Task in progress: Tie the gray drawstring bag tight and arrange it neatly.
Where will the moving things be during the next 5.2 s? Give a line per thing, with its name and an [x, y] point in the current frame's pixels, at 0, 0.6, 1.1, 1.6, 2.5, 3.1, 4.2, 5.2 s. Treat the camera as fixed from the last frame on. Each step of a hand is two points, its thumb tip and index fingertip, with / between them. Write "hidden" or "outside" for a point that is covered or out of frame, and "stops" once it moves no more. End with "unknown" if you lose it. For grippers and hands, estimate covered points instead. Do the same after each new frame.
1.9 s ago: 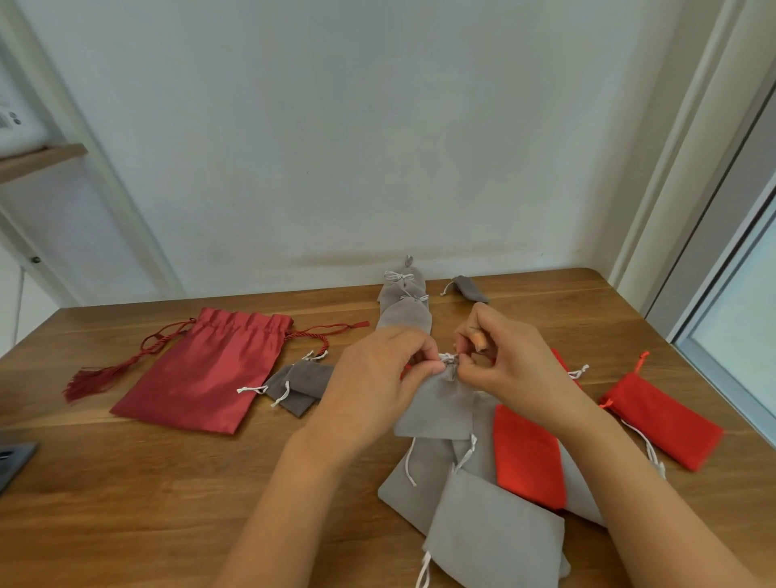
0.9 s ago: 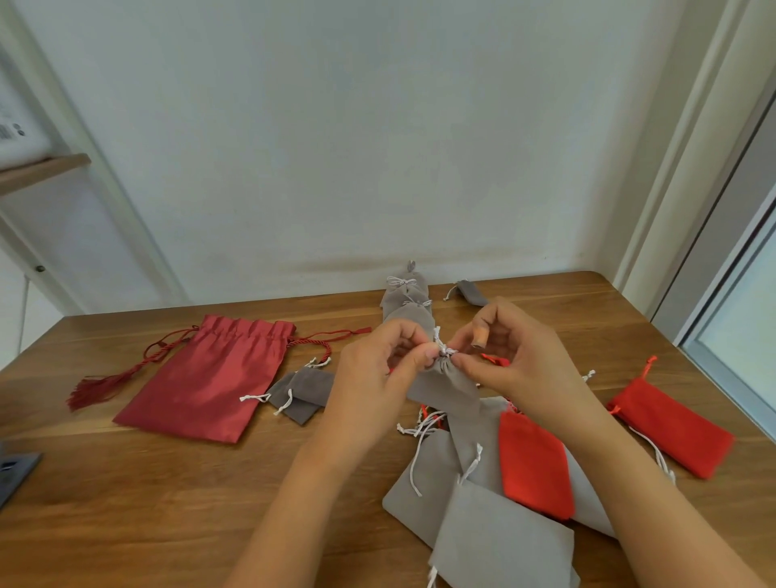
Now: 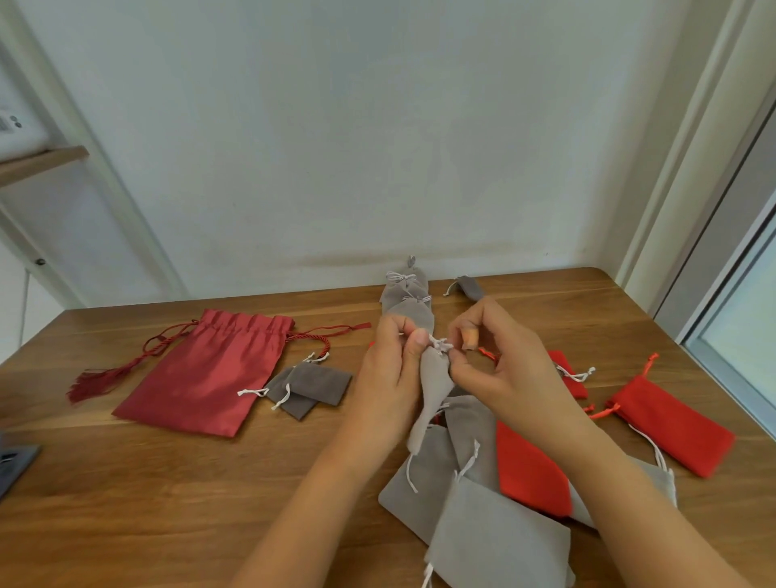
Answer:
gray drawstring bag: [433, 390] [427, 386] [434, 397] [429, 399] [425, 405] [437, 386] [402, 340] [399, 337]
large gray drawstring bag: [498, 536] [498, 536] [498, 536] [498, 536] [498, 536] [498, 536] [498, 536] [500, 558]
small red drawstring pouch: hidden hidden hidden hidden hidden hidden [367, 402] [343, 420]
left hand: [426, 326]/[425, 343] [427, 321]/[427, 332] [424, 323]/[424, 332] [413, 324]/[417, 329] [428, 329]/[416, 332] [409, 312]/[414, 319] [376, 398]/[354, 377] [417, 475]/[398, 447]
right hand: [451, 354]/[471, 348] [444, 342]/[484, 337] [442, 342]/[486, 335] [442, 353]/[480, 331] [449, 360]/[495, 346] [439, 356]/[451, 335] [404, 333]/[435, 305] [457, 535]/[421, 474]

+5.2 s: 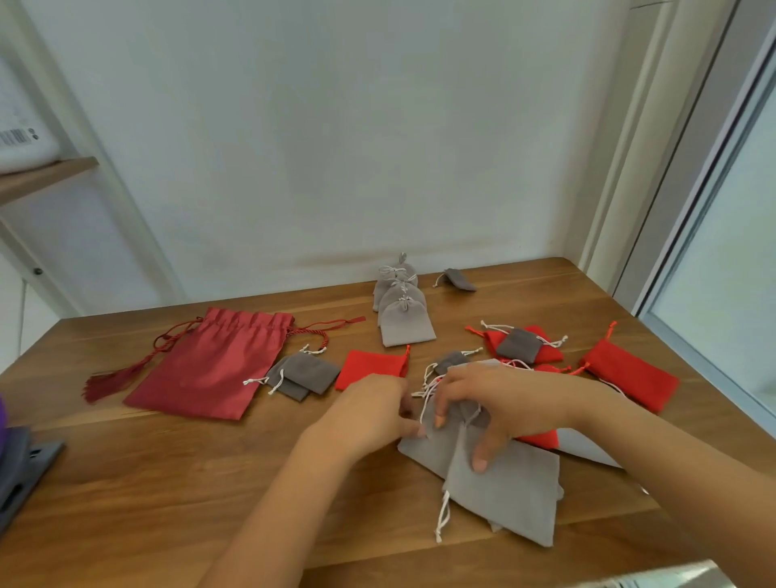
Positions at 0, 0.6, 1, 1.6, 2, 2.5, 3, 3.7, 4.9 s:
gray drawstring bag: [432, 445] [425, 389] [387, 322] [387, 330] [395, 338] [392, 365] [383, 354] [427, 340] [424, 402]
large gray drawstring bag: [503, 481] [511, 446] [504, 430] stops
left hand: [428, 429]/[408, 409] [425, 365]/[418, 364] [374, 300]/[381, 289] [395, 325]/[375, 304] [418, 335]/[397, 307] [378, 317]/[390, 315] [341, 302]/[359, 300] [357, 301]/[376, 308] [419, 347]/[421, 369]
right hand: [467, 468]/[432, 425] [500, 404]/[502, 393] [465, 353]/[465, 337] [412, 299]/[409, 329] [421, 321]/[422, 347] [409, 340]/[421, 371] [419, 330]/[428, 361] [492, 271]/[497, 292] [408, 332]/[399, 284]

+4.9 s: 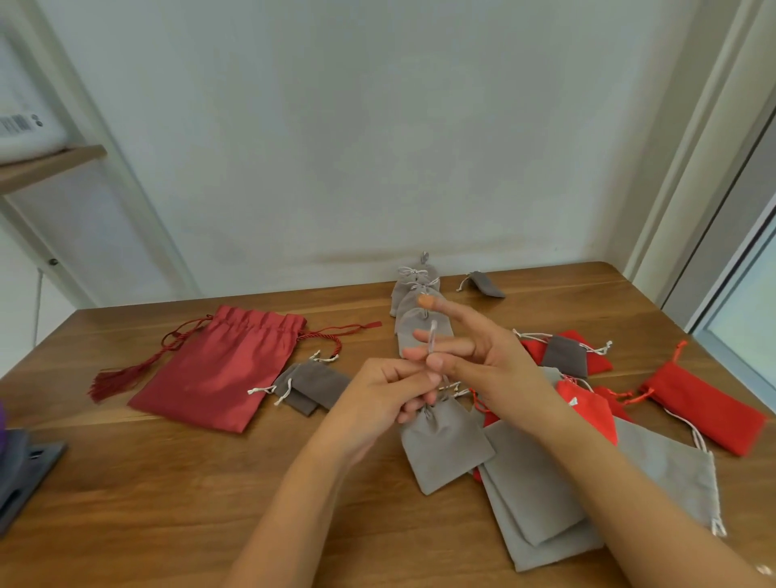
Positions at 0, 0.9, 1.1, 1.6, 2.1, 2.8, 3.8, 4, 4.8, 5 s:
gray drawstring bag: [444, 444] [451, 398] [453, 391] [462, 404] [450, 419] [456, 369] [460, 383] [470, 423] [472, 402] [472, 400]
left hand: [440, 371]/[442, 398] [421, 358]/[433, 349] [429, 368]/[433, 355] [415, 363]/[406, 365] [432, 359]/[430, 340] [418, 345]/[420, 343] [427, 350]/[430, 364] [439, 367]/[445, 382] [436, 360]/[446, 373] [442, 364]/[453, 361]
right hand: [429, 356]/[421, 298] [461, 338]/[449, 328] [470, 315]/[444, 324] [440, 375]/[441, 358] [424, 366]/[409, 339] [497, 296]/[502, 334] [494, 302]/[500, 335] [456, 331]/[441, 347] [451, 361]/[436, 340] [451, 354]/[450, 341]

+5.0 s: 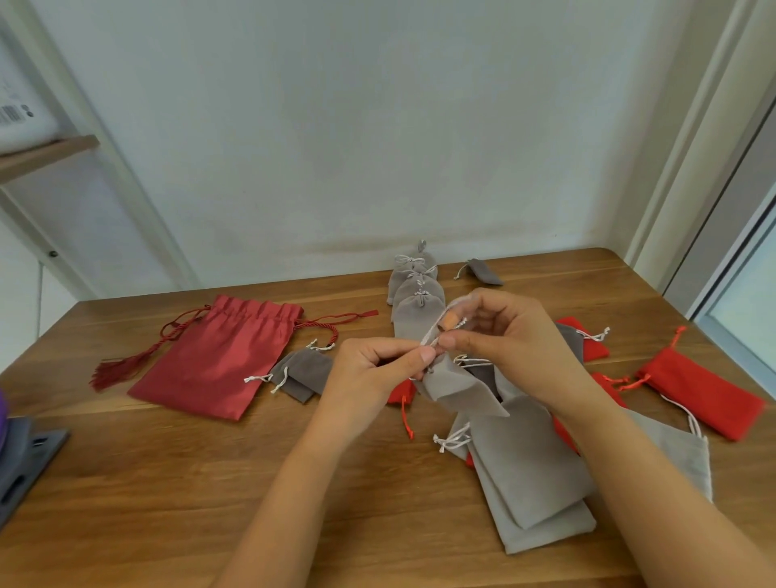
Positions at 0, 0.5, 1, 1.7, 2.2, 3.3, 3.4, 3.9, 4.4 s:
gray drawstring bag: [462, 387] [442, 363] [418, 348] [458, 376] [444, 395] [432, 392] [436, 394] [442, 394] [427, 377]
left hand: [432, 351]/[444, 348] [412, 347]/[421, 349] [407, 352]/[407, 341] [423, 368]/[421, 365] [421, 351]/[428, 340] [425, 347]/[425, 340] [428, 351]/[427, 347] [431, 355]/[431, 357] [412, 336]/[411, 336]
right hand: [441, 341]/[440, 328] [443, 332]/[475, 319] [433, 355]/[451, 343] [435, 342]/[418, 326] [431, 353]/[433, 347] [436, 353]/[450, 343] [438, 356]/[448, 344] [446, 344]/[434, 343] [435, 340]/[418, 336]

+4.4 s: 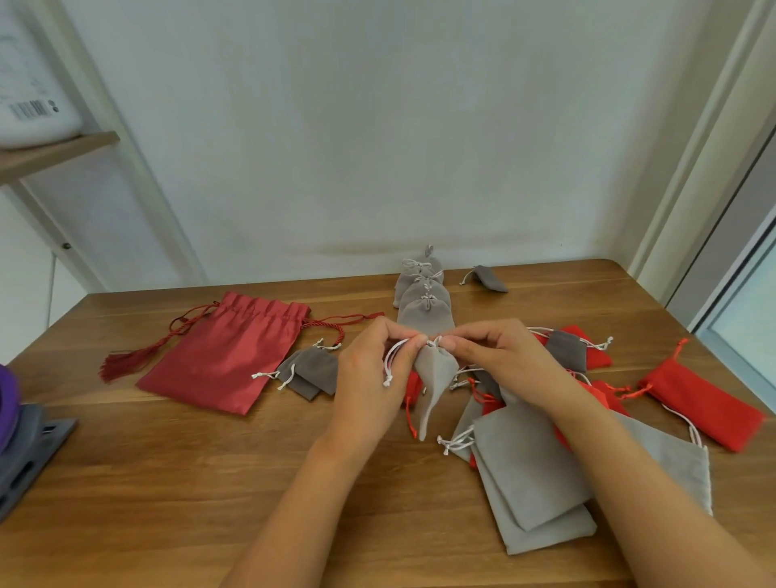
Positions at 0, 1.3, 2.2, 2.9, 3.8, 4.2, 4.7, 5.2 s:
gray drawstring bag: [434, 378] [441, 376] [468, 381] [429, 375] [436, 427] [430, 408] [438, 372] [450, 367]
left hand: [421, 337]/[420, 337] [428, 339]/[428, 339] [448, 352]/[446, 354] [418, 327]/[414, 343] [430, 382]/[438, 375] [418, 353]/[432, 363] [417, 353]/[414, 347] [427, 365]/[429, 355]
right hand: [444, 342]/[426, 338] [451, 333]/[451, 331] [465, 327]/[464, 326] [435, 332]/[438, 338] [415, 363]/[413, 362] [419, 361]/[413, 353] [420, 365]/[424, 362] [424, 350]/[415, 331]

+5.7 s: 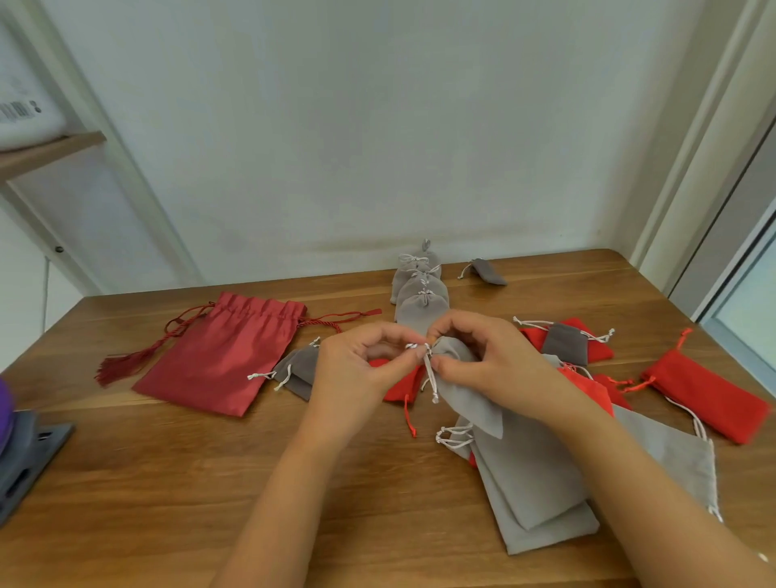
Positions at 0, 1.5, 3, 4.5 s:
gray drawstring bag: [467, 390] [442, 430] [479, 346] [417, 353]
small red drawstring pouch: [399, 382] [399, 382] [399, 382] [390, 402]
left hand: [425, 351]/[426, 338] [427, 355]/[434, 337] [423, 344]/[422, 302] [387, 353]/[379, 350]
right hand: [423, 359]/[422, 349] [434, 364]/[428, 357] [503, 312]/[506, 307] [488, 422]/[473, 389]

